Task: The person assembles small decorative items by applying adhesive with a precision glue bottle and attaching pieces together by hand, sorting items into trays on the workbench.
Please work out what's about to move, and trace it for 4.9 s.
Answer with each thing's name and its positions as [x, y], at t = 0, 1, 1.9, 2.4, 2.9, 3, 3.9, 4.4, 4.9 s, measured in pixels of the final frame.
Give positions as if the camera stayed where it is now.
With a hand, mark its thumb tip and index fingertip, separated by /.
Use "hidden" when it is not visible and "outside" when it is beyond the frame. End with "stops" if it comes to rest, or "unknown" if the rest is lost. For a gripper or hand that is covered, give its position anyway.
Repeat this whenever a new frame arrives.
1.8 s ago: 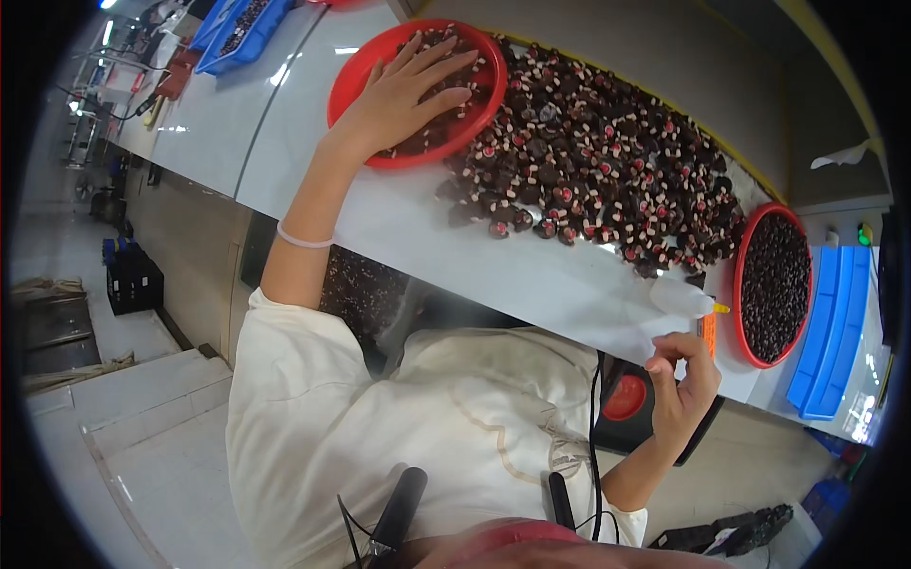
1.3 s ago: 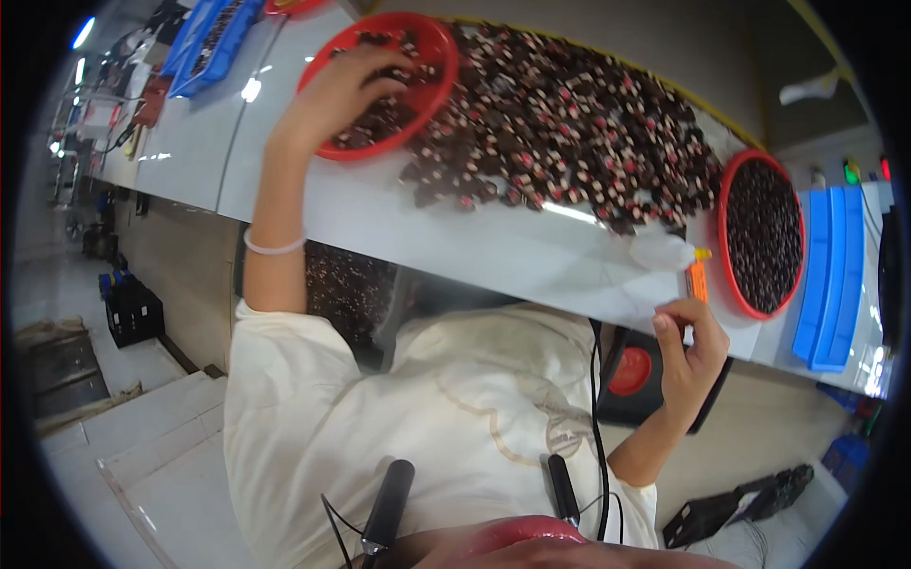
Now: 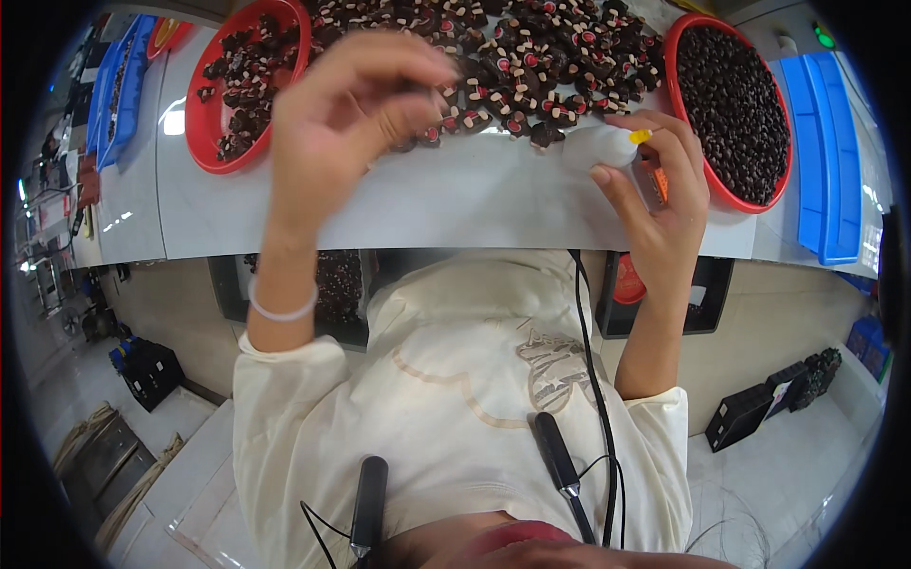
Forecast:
white glue bottle with yellow nozzle: [601, 148] [685, 230] [632, 161] [600, 153] stops
dark brown figurine: [410, 91] [543, 201] [543, 205] [544, 211] [547, 210] [548, 209] [552, 237] hidden hidden
small dark bead-like piece: hidden hidden hidden hidden [760, 145] [739, 185] [561, 244] hidden hidden
left hand: [430, 110]/[438, 72] [541, 220]/[550, 175] [542, 221]/[548, 181] [548, 228]/[550, 190] [545, 224]/[551, 189] [546, 221]/[550, 189] [543, 235]/[561, 214] [261, 97]/[261, 73] [257, 62]/[245, 39]
right hand: [600, 166]/[626, 130] [705, 260]/[730, 174] [643, 176]/[669, 137] [716, 132]/[713, 104] [768, 169]/[776, 146] [735, 186]/[747, 158] [575, 233]/[602, 228] [560, 277]/[596, 246] [559, 253]/[587, 237]

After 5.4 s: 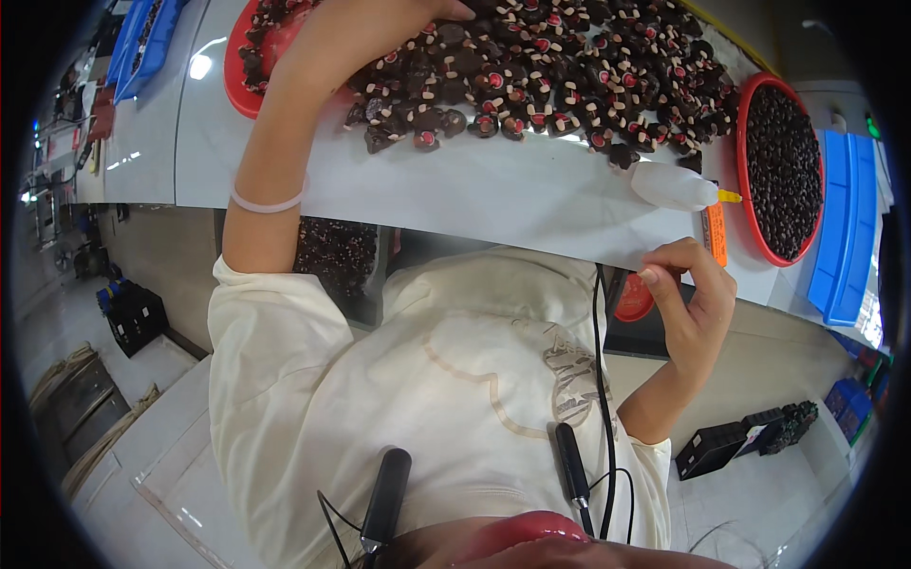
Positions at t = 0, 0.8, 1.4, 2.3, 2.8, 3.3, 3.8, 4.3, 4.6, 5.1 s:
white glue bottle with yellow nozzle: [675, 186] [673, 189] [746, 253] [746, 263] [681, 186] stops
dark brown figurine: hidden [527, 96] [610, 202] [616, 210] [610, 207] [616, 209] [620, 213] [618, 222] [615, 244] hidden
small dark bead-like piece: hidden hidden hidden hidden hidden hidden [771, 256] [685, 251] [620, 250] hidden
left hand: [464, 5]/outside [517, 104]/[542, 70] [609, 224]/[620, 180] [616, 228]/[624, 186] [611, 227]/[610, 182] [618, 226]/[617, 183] [623, 225]/[622, 185] [616, 241]/[623, 201] [596, 223]/[621, 218] [363, 26]/[364, 3]
right hand: [639, 266]/[655, 262] [663, 207]/[691, 172] [767, 290]/[780, 219] [743, 314]/[775, 245] [667, 211]/[697, 176] [779, 210]/[785, 199] [763, 256]/[781, 234] [622, 241]/[640, 228] [635, 241]/[654, 234] [610, 271]/[652, 248]

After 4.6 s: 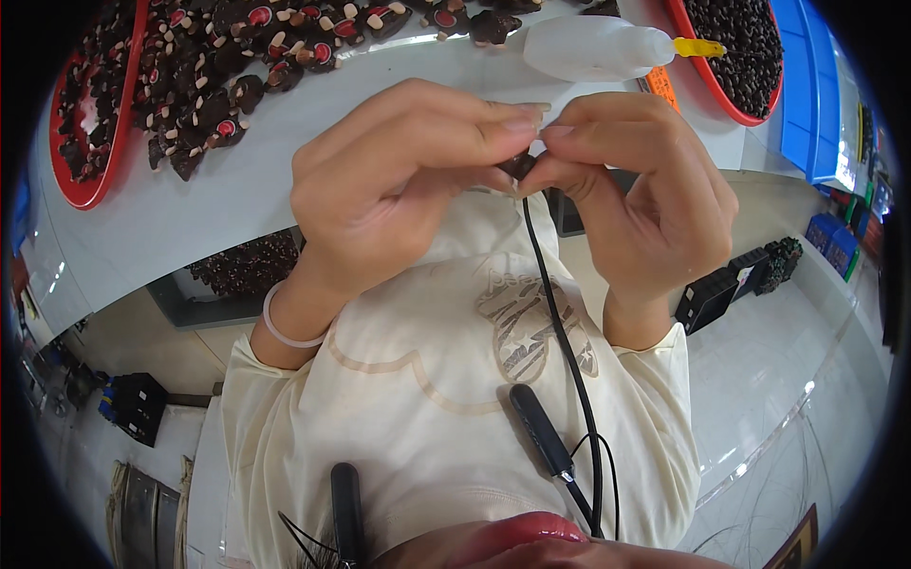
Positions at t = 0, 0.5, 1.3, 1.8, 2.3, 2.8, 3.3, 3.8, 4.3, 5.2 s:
white glue bottle with yellow nozzle: [595, 48] [595, 48] [595, 48] [582, 50] [733, 153] [744, 168] [733, 183] [733, 182] [564, 39] [560, 41]
dark brown figurine: hidden hidden hidden [305, 66] [487, 112] [500, 118] [498, 120] [491, 119] [479, 119] [486, 122]
left hand: [477, 139]/[509, 123] [106, 75]/[101, 50] outside [229, 94]/outside [478, 147]/[493, 66] [501, 142]/[506, 73] [497, 146]/[502, 70] [491, 146]/[491, 66] [485, 142]/[463, 66] [476, 157]/[468, 86]
right hand: [545, 145]/[570, 130] [518, 203]/[575, 147] [587, 149]/[611, 143] [593, 75]/[627, 30] [739, 218]/[753, 91] [747, 232]/[790, 119] [697, 256]/[767, 137] [696, 266]/[761, 147] [572, 76]/[616, 19] unknown

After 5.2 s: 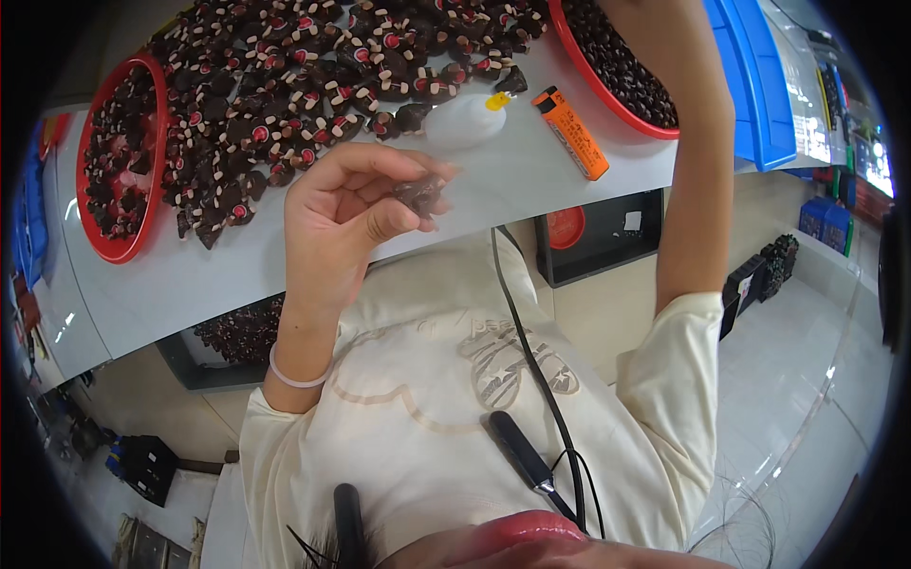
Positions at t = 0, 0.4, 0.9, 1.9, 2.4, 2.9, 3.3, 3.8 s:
dark brown figurine: [419, 195] [427, 206] [428, 209] [443, 233] [443, 228] [443, 223] stops
crumpled white tissue: hidden hidden hidden [452, 209] [456, 180] [470, 187] [635, 12] hidden
left hand: [413, 221]/[405, 170] [425, 230]/[415, 174] [429, 232]/[431, 180] [426, 232]/[427, 200] [424, 224]/[423, 195] [428, 229]/[432, 204] [443, 237]/[439, 199] [449, 243]/[444, 197]
right hand: outside outside outside [528, 204]/[501, 196] [476, 244]/[449, 222] [490, 254]/[474, 217] outside [612, 13]/outside

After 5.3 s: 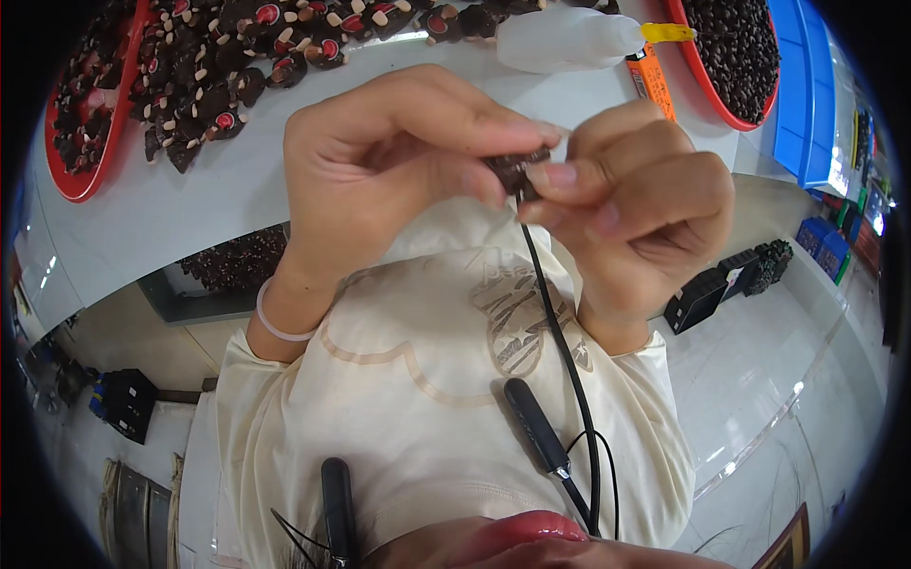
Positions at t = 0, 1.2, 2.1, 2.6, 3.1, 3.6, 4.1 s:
white glue bottle with yellow nozzle: [567, 40] [567, 40] [567, 40] [522, 43] [543, 67] [619, 91] [700, 137]
right hand: [523, 210]/[618, 216] [533, 201]/[582, 188] [635, 120]/[659, 106] [544, 51]/outside [554, 63]/[593, 7] [641, 90]/[670, 40] [729, 164]/[738, 74]

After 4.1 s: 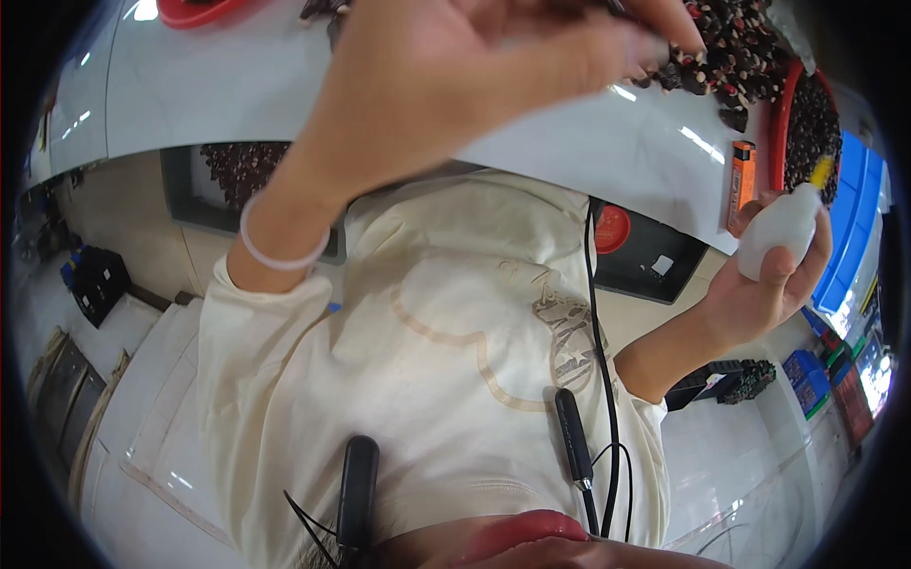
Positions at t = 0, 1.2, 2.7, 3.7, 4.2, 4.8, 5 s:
white glue bottle with yellow nozzle: [779, 232] [793, 252] [716, 122] stops
dark brown figurine: [615, 9] [653, 145] [648, 155] [648, 189] [641, 203] hidden hidden
left hand: [634, 50]/[674, 23] [652, 170]/[664, 119] [653, 173]/[654, 127] [631, 173]/[661, 160] [617, 148]/[656, 132] outside outside
right hand: [789, 258]/[808, 197] [803, 297]/[838, 213] [808, 160]/[815, 151] [652, 199]/[704, 211] [632, 218]/[692, 210] [665, 210]/[696, 216] [699, 208]/[721, 218]

